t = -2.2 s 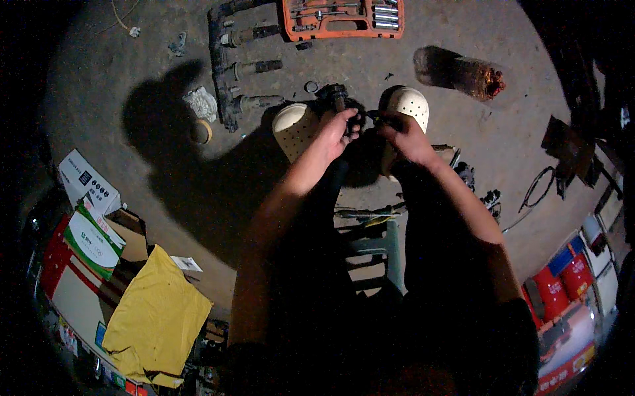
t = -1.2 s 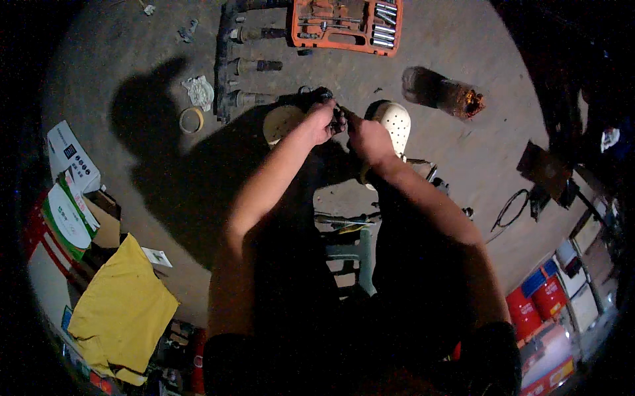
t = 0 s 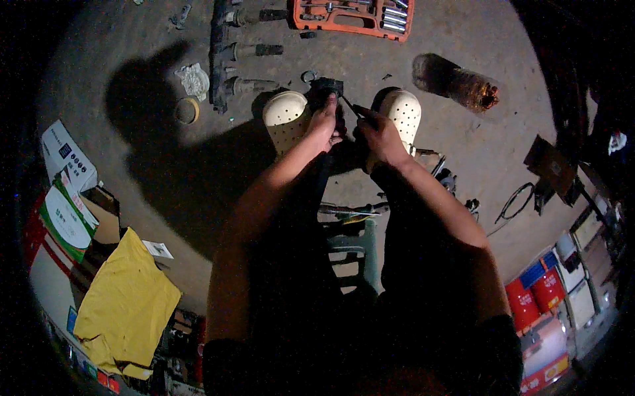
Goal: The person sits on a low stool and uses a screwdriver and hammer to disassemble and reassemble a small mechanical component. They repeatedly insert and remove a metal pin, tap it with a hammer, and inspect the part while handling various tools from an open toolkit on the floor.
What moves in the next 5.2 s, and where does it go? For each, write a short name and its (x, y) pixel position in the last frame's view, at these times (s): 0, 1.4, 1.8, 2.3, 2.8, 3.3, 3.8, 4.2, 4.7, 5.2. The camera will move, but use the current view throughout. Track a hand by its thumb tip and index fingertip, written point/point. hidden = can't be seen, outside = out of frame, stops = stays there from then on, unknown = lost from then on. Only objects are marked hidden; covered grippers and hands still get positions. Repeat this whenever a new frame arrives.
black cylindrical ignition coil: (330, 97) (334, 104) (336, 104) (338, 104) (337, 103) (338, 104) (345, 77) (382, 91) (389, 102) (384, 116)
screwdriver with yellow and black handle: (361, 113) (365, 114) (363, 111) (367, 116) (362, 123) (373, 119) (374, 96) (363, 73) stops
left hand: (330, 95)/(337, 113) (343, 117)/(342, 117) (343, 107)/(352, 116) (350, 117)/(350, 119) (352, 114)/(351, 116) (352, 115)/(347, 119) (351, 91)/(342, 93) (377, 109)/(365, 95) (376, 118)/(366, 97) (379, 127)/(360, 123)
right hand: (361, 123)/(359, 114) (365, 126)/(362, 111) (366, 125)/(362, 113) (370, 128)/(365, 116) (370, 144)/(367, 127) (374, 127)/(369, 117) (374, 116)/(379, 99) (393, 113)/(402, 69) (415, 84)/(401, 89) (400, 104)/(393, 105)

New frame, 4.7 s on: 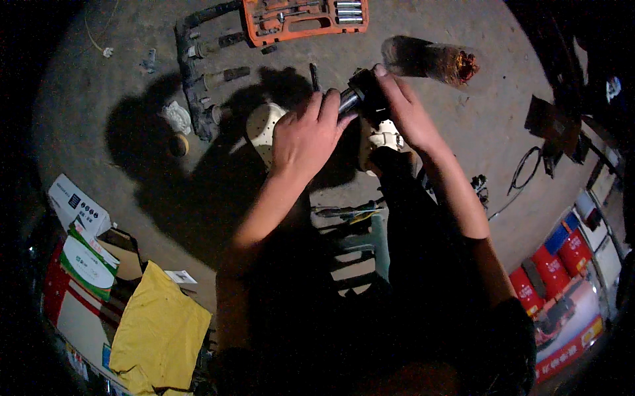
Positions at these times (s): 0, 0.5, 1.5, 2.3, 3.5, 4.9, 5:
black cylindrical ignition coil: (355, 98) (359, 112) (346, 94) (349, 96) (358, 99) (335, 102) (335, 102)
left hand: (347, 117)/(331, 98) (356, 124)/(336, 124) (316, 94)/(312, 89) (345, 110)/(333, 79) (356, 117)/(357, 89) (339, 129)/(331, 114) (337, 127)/(329, 111)
right hand: (375, 73)/(367, 81) (372, 96)/(367, 98) (373, 115)/(386, 75) (356, 127)/(358, 105) (361, 117)/(358, 87) (348, 131)/(350, 109) (346, 130)/(347, 105)

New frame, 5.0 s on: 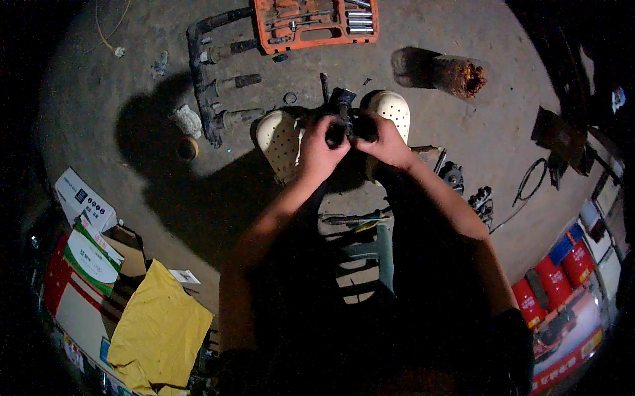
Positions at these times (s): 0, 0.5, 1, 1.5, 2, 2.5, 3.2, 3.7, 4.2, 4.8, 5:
black cylindrical ignition coil: (343, 112) (341, 111) (339, 113) (342, 113) (347, 108) (344, 105) (263, 343) (265, 376) outside outside outside
left hand: (345, 137)/(337, 121) (341, 136)/(334, 124) (344, 136)/(335, 127) (343, 137)/(345, 115) (337, 125)/(333, 102) (339, 130)/(325, 113) (275, 353)/(276, 336) (281, 385)/(268, 362) outside outside outside
right hand: (354, 140)/(355, 115) (349, 137)/(350, 114) (351, 142)/(345, 122) (355, 131)/(350, 114) (350, 123)/(352, 104) (412, 101)/(419, 87) unknown

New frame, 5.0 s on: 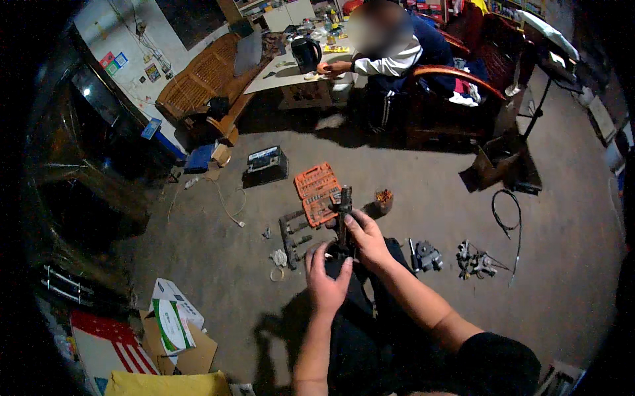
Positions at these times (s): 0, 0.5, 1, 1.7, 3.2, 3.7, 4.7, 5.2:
black cylindrical ignition coil: (343, 222) (311, 181) (300, 178) (303, 184) (308, 176) (298, 181) (300, 183) (292, 177)
left hand: (346, 260)/(329, 244) (301, 177)/(297, 174) (301, 180)/(300, 179) (293, 180)/(298, 183) (308, 181)/(307, 179) (299, 184)/(294, 183) (296, 184)/(295, 185) (290, 207)/(293, 208)
right hand: (346, 217)/(339, 211) (315, 172)/(306, 175) (306, 184)/(305, 173) (304, 191)/(313, 188) (318, 172)/(308, 186) (304, 180)/(302, 189) (299, 188)/(303, 191) (285, 180)/(296, 179)

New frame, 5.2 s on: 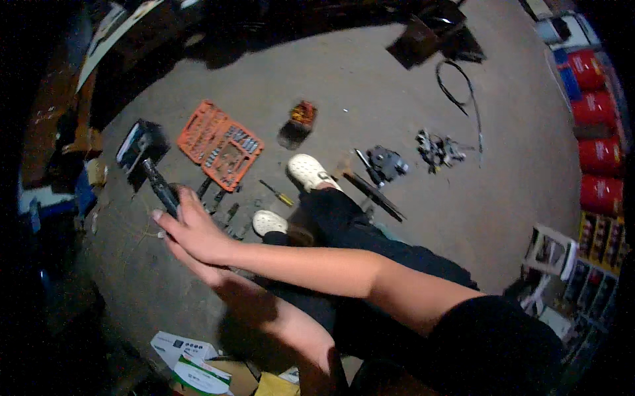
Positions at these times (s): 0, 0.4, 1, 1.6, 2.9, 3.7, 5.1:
black cylindrical ignition coil: (165, 192) (164, 192) (186, 184) (191, 182) (265, 207) (283, 202) (284, 201)
screwdriver with yellow and black handle: hidden hidden (236, 235) (236, 235) (292, 191) (295, 181) (277, 183)
left hand: (194, 240)/(198, 230) (178, 218)/(180, 208) (196, 210)/(192, 196) (198, 207)/(195, 194) (269, 213)/(272, 214) (292, 206)/(285, 208) (295, 211)/(283, 209)
right hand: (158, 216)/(172, 190) (169, 213)/(168, 188) (179, 179)/(178, 166) (187, 179)/(187, 165) (295, 206)/(301, 198) (299, 187)/(290, 176) (275, 182)/(275, 178)

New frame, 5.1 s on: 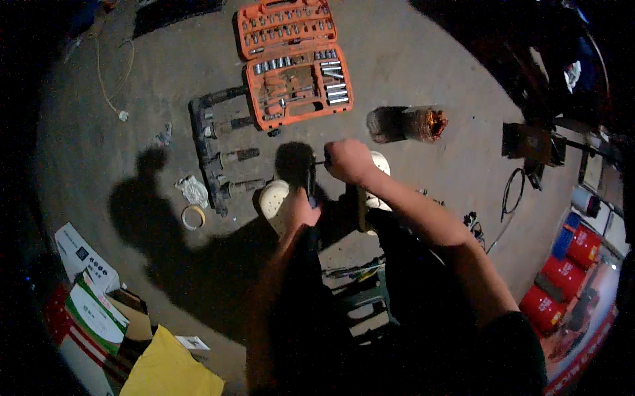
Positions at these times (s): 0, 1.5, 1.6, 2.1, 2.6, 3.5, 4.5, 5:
screwdriver with yellow and black handle: (327, 162) (309, 158) (310, 147) (336, 170) (334, 159) (322, 155) stops
left hand: (317, 203)/(303, 190) (320, 203)/(305, 185) (320, 204)/(304, 185) (314, 204)/(301, 188) (318, 194)/(301, 186) (315, 194)/(304, 193) (303, 189)/(306, 187) (310, 188)/(306, 177)
right hand: (334, 164)/(336, 158) (300, 144)/(301, 140) (303, 142)/(304, 139) (341, 176)/(342, 171) (343, 188)/(346, 162) (326, 177)/(326, 169) (314, 187)/(319, 184) (317, 190)/(319, 173)

